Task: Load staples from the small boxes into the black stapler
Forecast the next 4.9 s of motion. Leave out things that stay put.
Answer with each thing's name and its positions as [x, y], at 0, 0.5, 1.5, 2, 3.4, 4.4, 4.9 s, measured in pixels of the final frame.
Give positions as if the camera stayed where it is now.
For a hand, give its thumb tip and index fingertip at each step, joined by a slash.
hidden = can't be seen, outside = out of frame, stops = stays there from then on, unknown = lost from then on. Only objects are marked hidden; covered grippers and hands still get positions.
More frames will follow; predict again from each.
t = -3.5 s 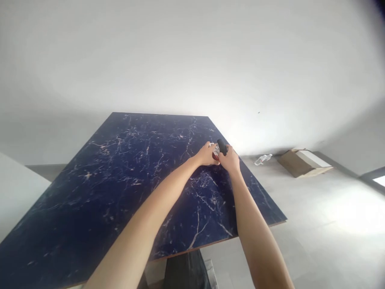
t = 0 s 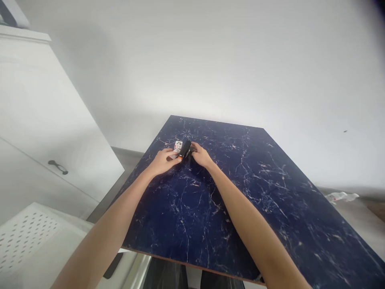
red and white staple box: [174, 154] hidden hidden hidden [202, 163] [204, 166] [208, 167]
left hand: [180, 158]/[179, 155] [177, 157]/[178, 151] [177, 159]/[177, 151] [178, 159]/[178, 151] [196, 163]/[194, 159] [197, 166]/[195, 162] [201, 169]/[199, 164]
right hand: [195, 153]/[190, 142] [200, 155]/[198, 152] [211, 146]/[209, 144] [196, 163]/[193, 159] [215, 162]/[212, 161] [218, 161]/[215, 160] [219, 160]/[218, 160]

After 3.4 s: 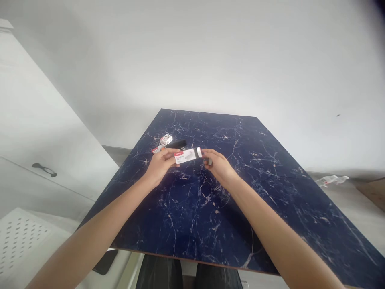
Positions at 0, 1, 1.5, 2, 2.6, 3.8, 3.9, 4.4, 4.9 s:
red and white staple box: [186, 156] [187, 159] [191, 160] [192, 156] [191, 159] [156, 148] [157, 145] [158, 147] [158, 150]
left hand: [181, 157]/[180, 152] [183, 159]/[182, 155] [187, 162]/[185, 157] [183, 158]/[184, 154] [186, 161]/[185, 157] [160, 146]/[160, 145] [161, 143]/[161, 138] [176, 154]/[175, 141] [159, 155]/[165, 145]
right hand: [203, 155]/[200, 153] [204, 153]/[201, 152] [205, 152]/[205, 152] [202, 154]/[200, 152] [203, 155]/[202, 153] [187, 172]/[183, 170] [187, 173]/[182, 171] [187, 173]/[182, 172] [185, 175]/[181, 175]

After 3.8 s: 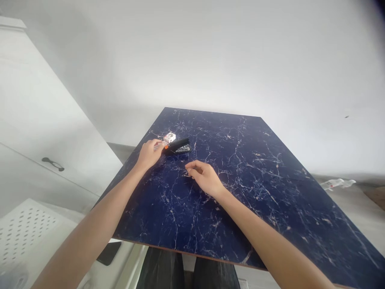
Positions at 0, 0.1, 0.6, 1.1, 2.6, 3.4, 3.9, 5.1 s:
black stapler with orange button: [178, 146] [178, 146] [178, 144] [177, 147] [215, 171] [223, 168] stops
small white box with picture: [170, 137] [170, 137] [177, 137] [176, 139] [208, 162] stops
red and white staple box: [160, 145] [161, 142] [162, 145] [162, 147] [205, 185] [205, 185] [217, 178] [203, 166]
left hand: [164, 144]/[163, 143] [165, 140]/[165, 135] [179, 152]/[178, 139] [162, 153]/[169, 143] [201, 176]/[205, 156] [204, 197]/[205, 187] [210, 185]/[217, 168] [196, 162]/[199, 157]
right hand: [190, 169]/[185, 168] [190, 170]/[185, 169] [190, 170]/[184, 170] [188, 172]/[184, 172] [218, 176]/[219, 175] [233, 173]/[230, 174] [220, 188]/[216, 180] [219, 171]/[217, 164]

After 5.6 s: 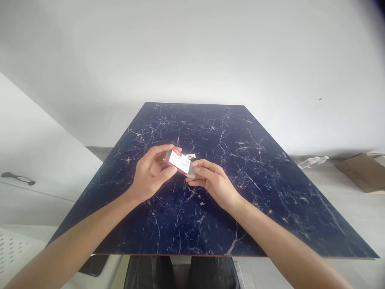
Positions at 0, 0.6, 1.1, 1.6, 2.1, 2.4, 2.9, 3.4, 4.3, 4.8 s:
red and white staple box: [179, 161] [184, 165] [188, 172] [187, 170] [182, 161] [183, 160] [179, 155] [185, 164] [187, 171] [187, 170]
left hand: [177, 169]/[175, 148] [181, 177]/[184, 157] [183, 180]/[190, 165] [181, 180]/[189, 163] [177, 170]/[177, 149] [177, 169]/[177, 149] [174, 166]/[172, 149] [184, 177]/[185, 161] [182, 178]/[189, 170] [185, 178]/[190, 165]
right hand: [193, 167]/[191, 167] [201, 168]/[200, 172] [202, 174]/[201, 178] [198, 173]/[194, 178] [204, 165]/[196, 165] [201, 170]/[196, 164] [210, 161]/[206, 159] [201, 159]/[197, 156] [199, 165]/[201, 168] [199, 165]/[196, 164]

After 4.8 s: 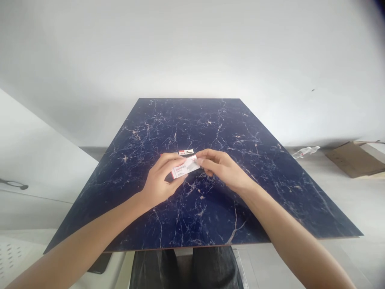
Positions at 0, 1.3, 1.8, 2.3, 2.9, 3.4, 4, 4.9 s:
red and white staple box: [186, 166] [197, 165] [201, 196] stops
left hand: [185, 174]/[189, 161] [188, 174]/[191, 166] [175, 166]/[181, 165] [177, 164]/[183, 161] [176, 164]/[182, 160] [176, 164]/[182, 159] [191, 180]/[195, 173] [173, 158]/[177, 155]
right hand: [198, 160]/[195, 159] [211, 150]/[209, 144] [224, 146]/[218, 140] [213, 156]/[211, 156] [212, 159]/[216, 156] [208, 160]/[204, 162] [195, 167]/[196, 166] [208, 163]/[203, 163]

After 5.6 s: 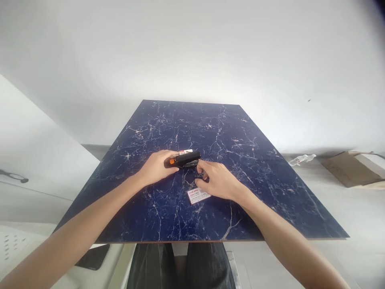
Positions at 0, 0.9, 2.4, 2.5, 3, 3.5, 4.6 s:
black stapler with orange button: [183, 160] [192, 164] stops
red and white staple box: [198, 195] [184, 211] [176, 179] stops
red and white staple box: hidden [174, 170] [177, 163] [178, 165] [178, 170] stops
left hand: [179, 169]/[182, 155] [174, 181]/[180, 165] [177, 157]/[178, 155] [178, 160]/[180, 157] [176, 180]/[184, 167] [182, 159]/[187, 148] [179, 186]/[185, 154]
right hand: [198, 178]/[199, 173] [194, 226]/[190, 213] [192, 168]/[194, 145] [192, 168]/[194, 145] [193, 169]/[193, 145] [192, 169]/[191, 146] [203, 166]/[199, 146]

